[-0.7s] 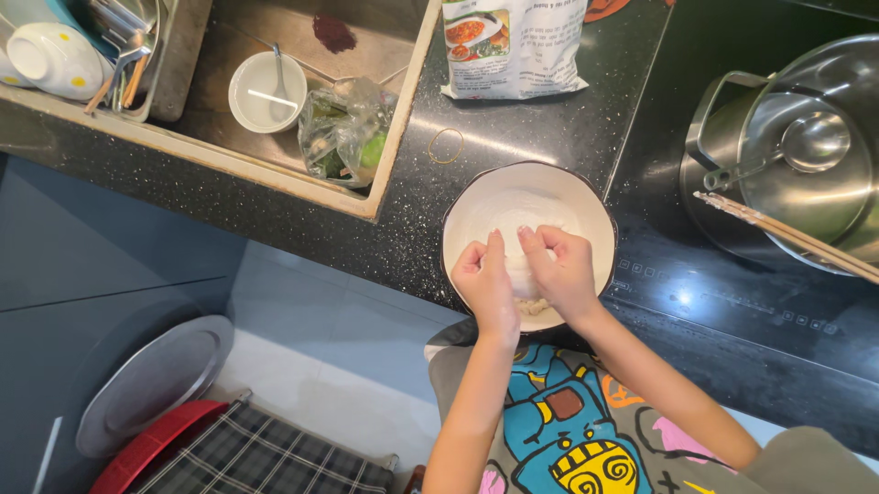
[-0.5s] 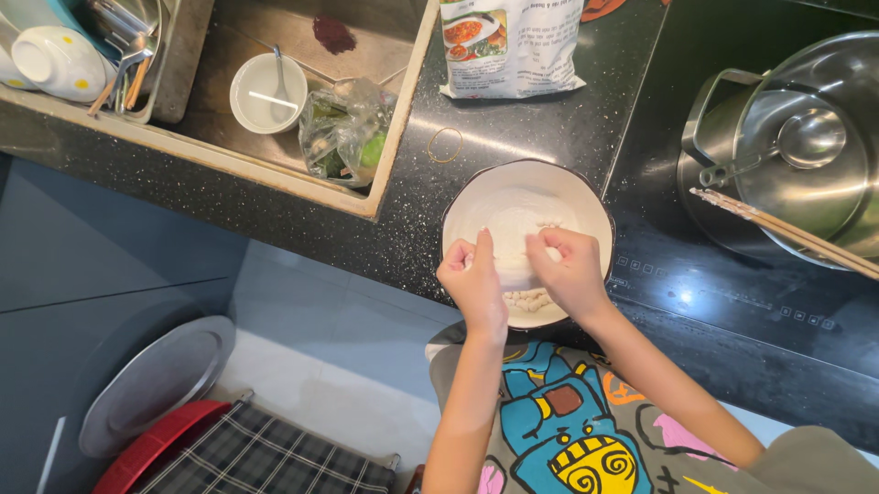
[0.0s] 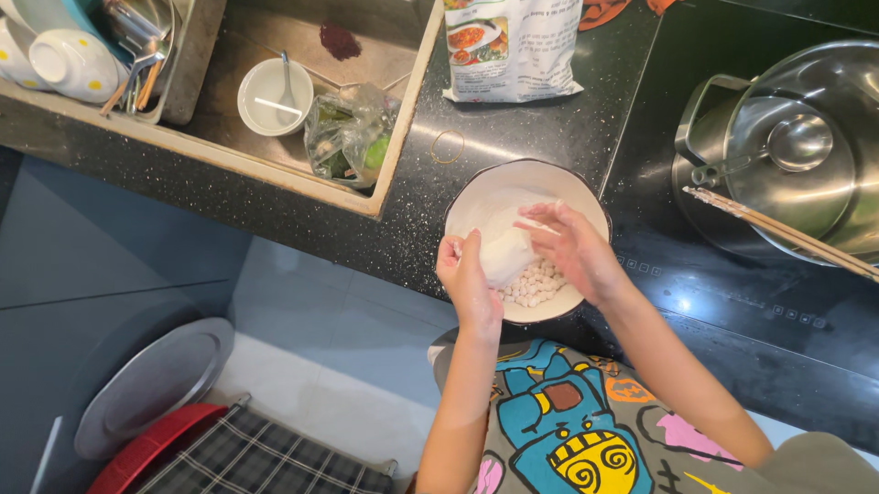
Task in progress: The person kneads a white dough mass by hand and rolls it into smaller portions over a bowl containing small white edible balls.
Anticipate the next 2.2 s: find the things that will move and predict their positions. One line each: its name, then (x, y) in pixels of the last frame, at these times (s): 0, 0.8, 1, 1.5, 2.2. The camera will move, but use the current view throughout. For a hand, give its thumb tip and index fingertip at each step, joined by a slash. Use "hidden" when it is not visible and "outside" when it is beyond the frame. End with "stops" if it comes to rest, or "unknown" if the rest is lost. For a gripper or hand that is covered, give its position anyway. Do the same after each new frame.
white dough mass: (505, 255) (519, 275) (523, 275) (503, 272) (510, 247)
left hand: (477, 232)/(465, 256) (489, 238)/(476, 250) (478, 229)/(465, 240) (451, 239)/(474, 203) (442, 257)/(472, 212)
right hand: (559, 211)/(530, 214) (524, 231)/(523, 254) (547, 235)/(552, 264) (523, 257)/(514, 284) (506, 273)/(508, 228)

